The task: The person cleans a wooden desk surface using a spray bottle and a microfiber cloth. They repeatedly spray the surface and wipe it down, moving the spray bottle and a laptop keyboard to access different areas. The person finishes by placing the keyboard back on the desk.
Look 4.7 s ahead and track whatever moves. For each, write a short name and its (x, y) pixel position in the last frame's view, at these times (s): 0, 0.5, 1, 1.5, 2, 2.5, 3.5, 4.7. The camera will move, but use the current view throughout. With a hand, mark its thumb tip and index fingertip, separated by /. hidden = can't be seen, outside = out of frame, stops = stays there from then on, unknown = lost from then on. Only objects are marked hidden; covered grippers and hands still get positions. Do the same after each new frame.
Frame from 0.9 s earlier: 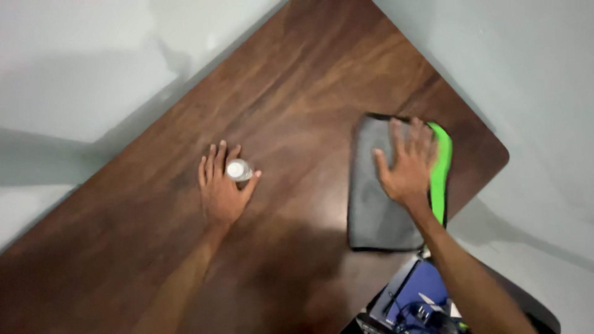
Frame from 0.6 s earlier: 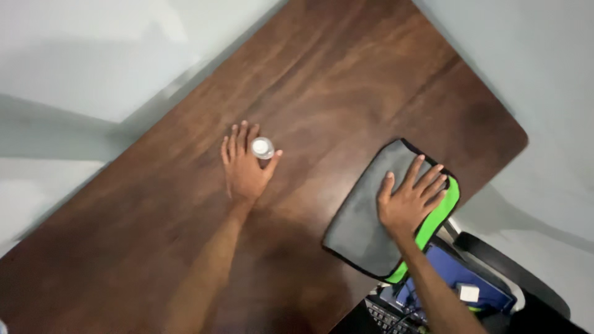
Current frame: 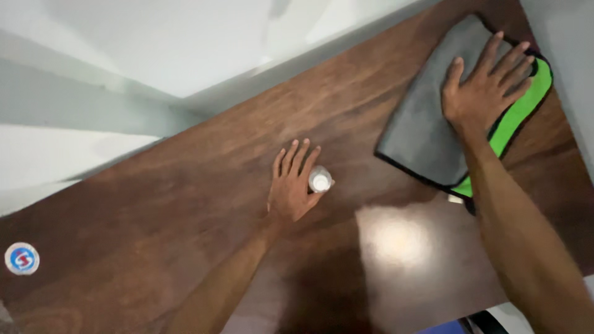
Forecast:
small clear spray bottle: (320, 180) (241, 201) (106, 304) (137, 290) stops
gray and green microfiber cloth: (462, 109) (318, 205) (275, 305) (287, 207) (285, 208) (266, 223) (271, 199) (271, 199)
left hand: (329, 186)/(316, 148) (263, 204)/(239, 187) (141, 290)/(108, 283) outside (289, 279)/(278, 245) (252, 291)/(254, 263) outside outside
right hand: (455, 62)/(496, 35) (283, 187)/(307, 154) (220, 333)/(201, 298) (311, 237)/(334, 205) (347, 285)/(360, 249) (427, 329)/(441, 306) outside outside

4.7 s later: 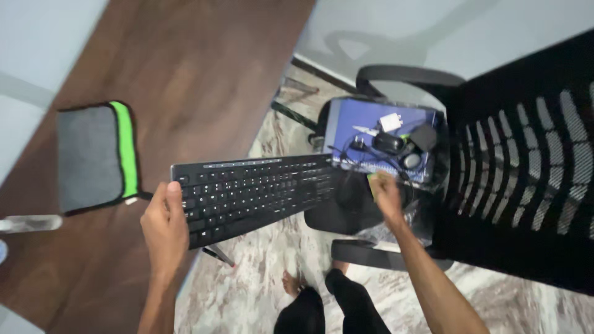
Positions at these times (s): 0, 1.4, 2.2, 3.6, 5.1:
black keyboard: (255, 197) (206, 87) (198, 100) stops
green plastic phone stand: (374, 186) (361, 157) (361, 157) (360, 151) (322, 162)
black power adapter with cable: (423, 137) hidden (410, 122) (426, 115) (435, 75)
left hand: (174, 184)/(181, 197) (166, 139)/(152, 147) (280, 131)/(266, 115) (353, 140)/(359, 139) (338, 128)/(351, 122)
right hand: (374, 178)/(380, 171) (232, 27)/(242, 2) (418, 110)/(427, 100) (425, 152)/(418, 157) (430, 91)/(443, 67)

